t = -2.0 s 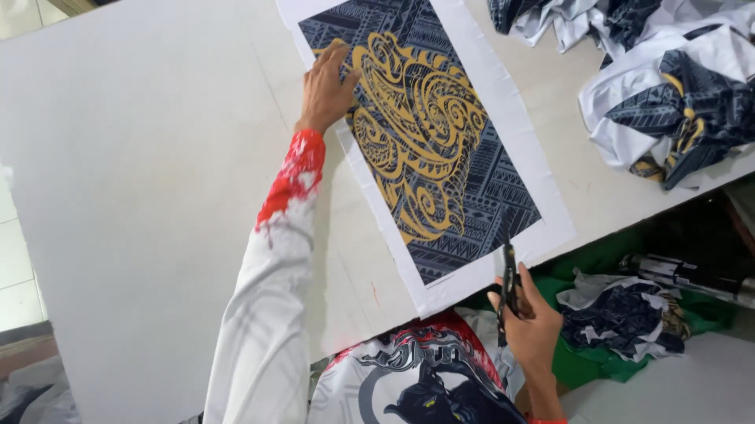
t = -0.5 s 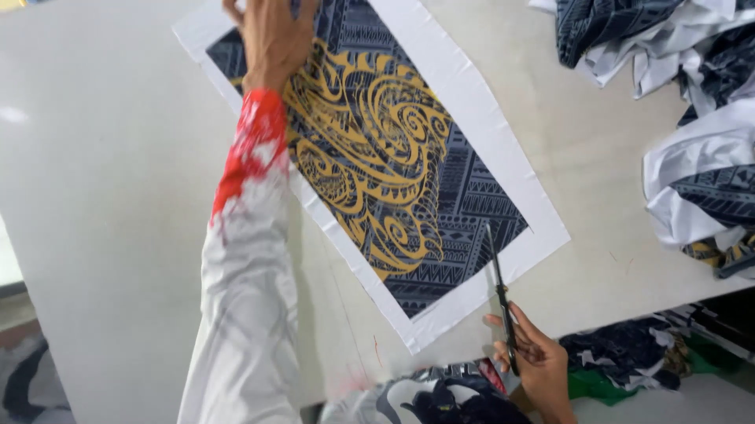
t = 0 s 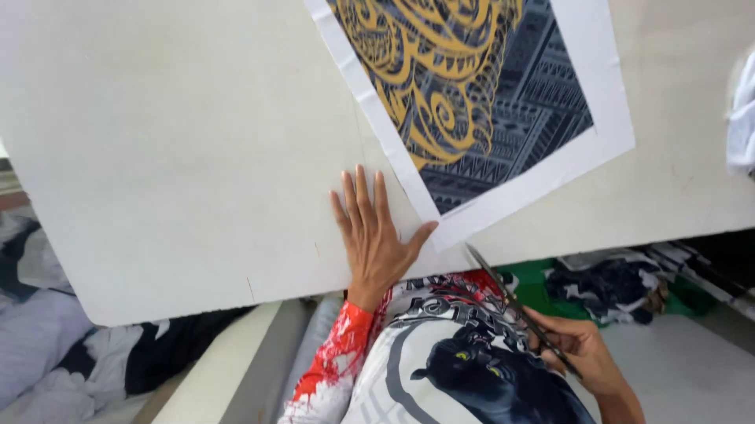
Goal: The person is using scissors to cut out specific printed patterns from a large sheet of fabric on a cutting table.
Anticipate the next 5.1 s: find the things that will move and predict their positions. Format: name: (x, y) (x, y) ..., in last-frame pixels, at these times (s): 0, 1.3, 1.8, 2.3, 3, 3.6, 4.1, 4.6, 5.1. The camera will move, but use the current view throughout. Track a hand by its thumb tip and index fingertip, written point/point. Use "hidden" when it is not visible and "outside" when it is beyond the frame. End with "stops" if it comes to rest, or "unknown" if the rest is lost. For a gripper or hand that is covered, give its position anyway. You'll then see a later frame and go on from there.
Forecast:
black tailor's scissors: (514, 305) (479, 275) (471, 264) (463, 250) (448, 216) (443, 211) (428, 185) (422, 161) (411, 144)
navy and gold printed fabric panel: (454, 71) (487, 130) (484, 131) (481, 129) (477, 121) (470, 111) (469, 107) (462, 84) (461, 73)
left hand: (436, 217)/(381, 168) (450, 245)/(403, 173) (450, 247)/(402, 173) (449, 247)/(402, 173) (446, 246)/(401, 172) (443, 243)/(400, 171) (444, 240)/(398, 171) (422, 210)/(395, 176) (420, 208)/(395, 178)
right hand: (537, 347)/(530, 304) (493, 323)/(490, 281) (480, 308)/(478, 267) (477, 295)/(475, 256) (463, 262)/(459, 225) (456, 247)/(453, 212) (445, 229)/(441, 193) (440, 205)/(434, 178) (428, 190)/(424, 161)

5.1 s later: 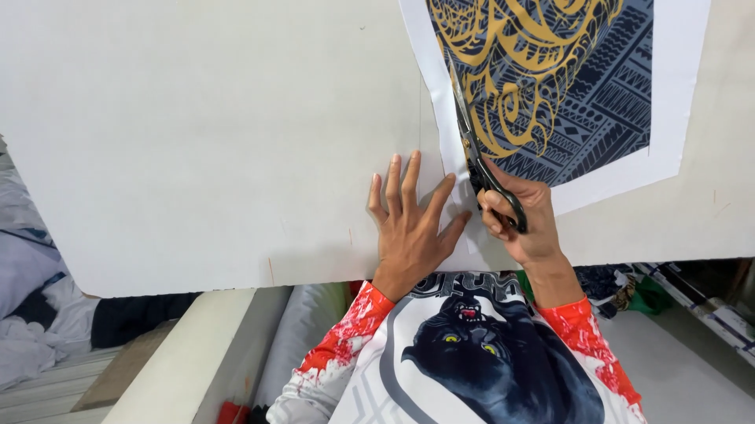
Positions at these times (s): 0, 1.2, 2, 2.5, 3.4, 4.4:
black tailor's scissors: (473, 144) (459, 82) (447, 35) (438, 7) (459, 24) outside
navy and gold printed fabric panel: (549, 77) (544, 37) (543, 0) outside outside outside
left hand: (468, 211)/(451, 177) (466, 210)/(450, 179) (464, 211)/(449, 182) (464, 211)/(449, 183) (485, 231)/(489, 204) (490, 229)/(503, 206)
right hand: (486, 196)/(482, 163) (475, 135)/(469, 105) (463, 79)/(454, 55) (455, 48)/(443, 26) (489, 73)/(473, 77) (469, 9)/(454, 8)

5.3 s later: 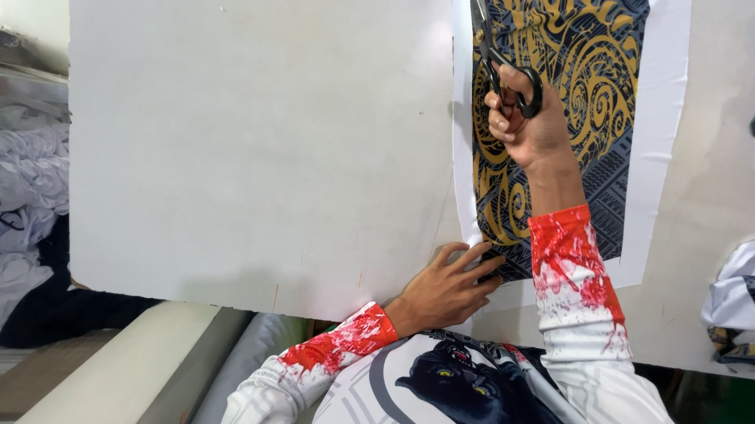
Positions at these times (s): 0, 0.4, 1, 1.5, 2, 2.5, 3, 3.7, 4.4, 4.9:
black tailor's scissors: (488, 49) (488, 32) (483, 4) outside outside outside (468, 135) (600, 308) (598, 367) (613, 344)
navy and gold printed fabric panel: (562, 100) (569, 94) (569, 93) (573, 90) (581, 80) (581, 73) (563, 110) (566, 118) (624, 133) (646, 129)
white fabric strip: hidden hidden hidden hidden hidden (458, 114) (434, 184) hidden hidden hidden
left hand: (489, 301)/(500, 280) (489, 299)/(498, 279) (488, 298)/(496, 280) (486, 298)/(494, 280) (483, 303)/(496, 282) (481, 305)/(499, 281) (337, 299)/(340, 305) (494, 290)/(518, 271) (590, 297)/(601, 293) (615, 307)/(624, 297)
right hand: (504, 72)/(512, 88) (500, 53)/(500, 60) (497, 15)/(491, 19) outside outside outside (484, 158)/(468, 140) (568, 328)/(587, 313) (593, 413)/(602, 378) (612, 388)/(615, 349)

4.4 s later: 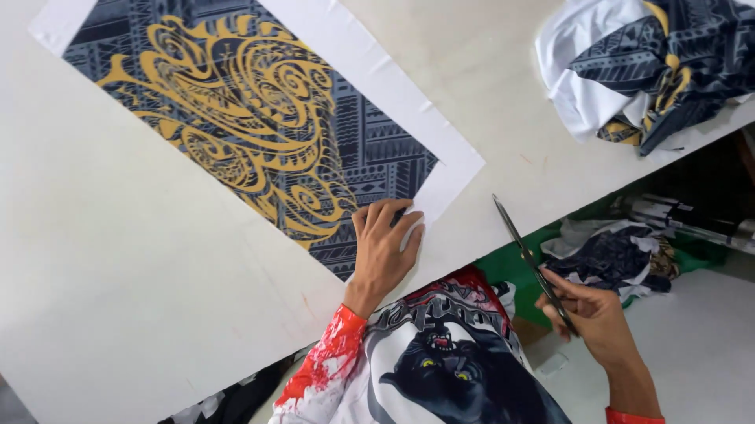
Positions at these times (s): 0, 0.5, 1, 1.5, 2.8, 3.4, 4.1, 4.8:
black tailor's scissors: (530, 259) (517, 231) (514, 216) (495, 203) (482, 191) (467, 177) (444, 159) (462, 173)
navy and gold printed fabric panel: (248, 124) (258, 108) (266, 112) (268, 113) (265, 111) (257, 111) (248, 107) (244, 111)
left hand: (419, 225)/(419, 216) (455, 212)/(454, 198) (454, 208)/(455, 196) (453, 208)/(455, 195) (463, 214)/(461, 190) (459, 215)/(459, 191) (452, 207)/(453, 198) (477, 218)/(457, 180)
right hand: (546, 308)/(546, 265) (538, 275)/(528, 233) (536, 258)/(525, 216) (513, 251)/(508, 208) (493, 236)/(493, 194) (479, 223)/(477, 181) (455, 203)/(455, 163) (479, 221)/(477, 175)

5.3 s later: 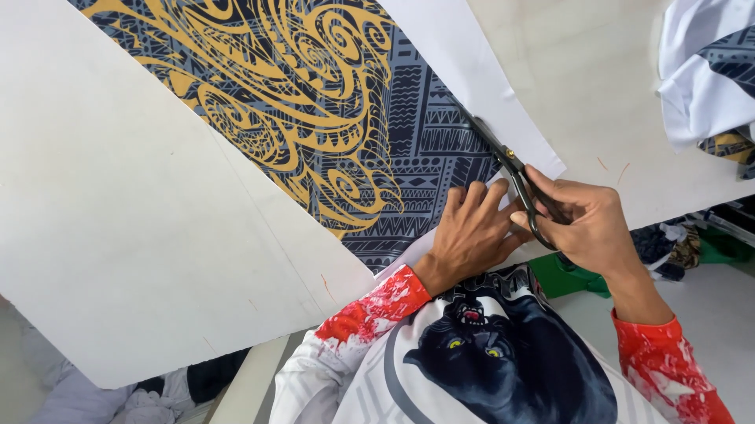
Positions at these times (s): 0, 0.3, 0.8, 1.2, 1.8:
black tailor's scissors: (512, 161) (510, 160) (495, 142) (483, 125) (487, 134)
left hand: (534, 228)/(518, 195) (536, 229)/(515, 200) (530, 235)/(505, 206) (530, 231)/(513, 200) (524, 233)/(513, 207)
right hand: (519, 220)/(527, 170) (515, 216)/(525, 164) (497, 195)/(506, 146) (489, 180)/(497, 133) (496, 193)/(504, 143)

